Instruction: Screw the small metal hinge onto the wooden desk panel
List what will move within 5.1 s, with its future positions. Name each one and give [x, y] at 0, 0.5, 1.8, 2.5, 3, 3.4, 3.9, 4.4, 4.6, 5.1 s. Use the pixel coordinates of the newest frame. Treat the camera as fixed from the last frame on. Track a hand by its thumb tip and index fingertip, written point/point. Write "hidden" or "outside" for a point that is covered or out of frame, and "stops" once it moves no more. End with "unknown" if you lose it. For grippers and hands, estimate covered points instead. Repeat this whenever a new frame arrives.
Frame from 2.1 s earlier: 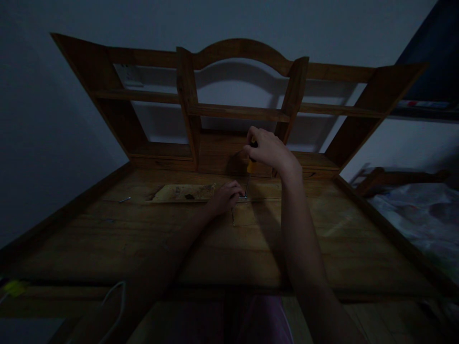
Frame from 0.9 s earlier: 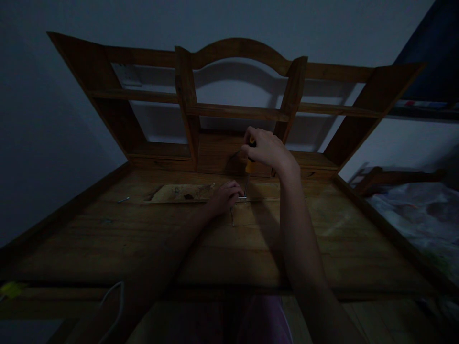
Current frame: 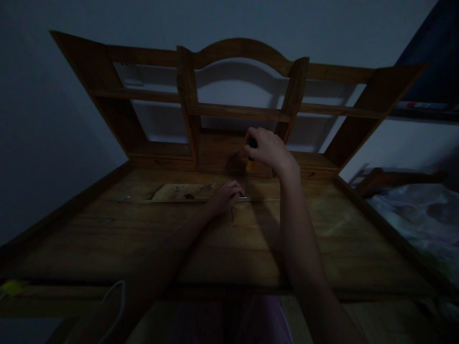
yellow and black screwdriver: [250, 164] [250, 164] [249, 163] [249, 163] [249, 163] [262, 151] [264, 151] [264, 152] [269, 150] [275, 154]
right hand: [247, 147]/[246, 144] [246, 148]/[246, 142] [247, 148]/[246, 140] [247, 149]/[245, 140] [247, 147]/[245, 139] [261, 137]/[259, 130] [263, 135]/[262, 128] [263, 134]/[260, 126] [269, 134]/[267, 127] [276, 136]/[275, 129]

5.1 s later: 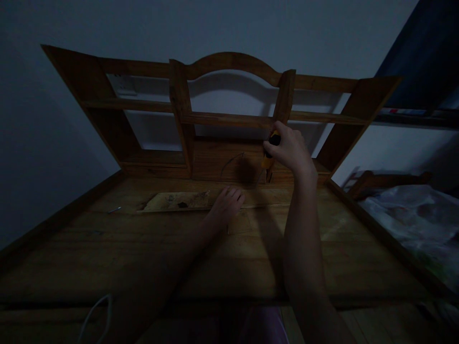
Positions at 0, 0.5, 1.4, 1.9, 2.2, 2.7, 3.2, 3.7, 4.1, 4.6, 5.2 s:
yellow and black screwdriver: [268, 161] [265, 167] stops
right hand: [267, 144]/[266, 137] [262, 155]/[263, 150] [259, 154]/[260, 150] [260, 155]/[261, 150] [260, 155]/[261, 149] [260, 155]/[261, 149] [259, 154]/[260, 149] stops

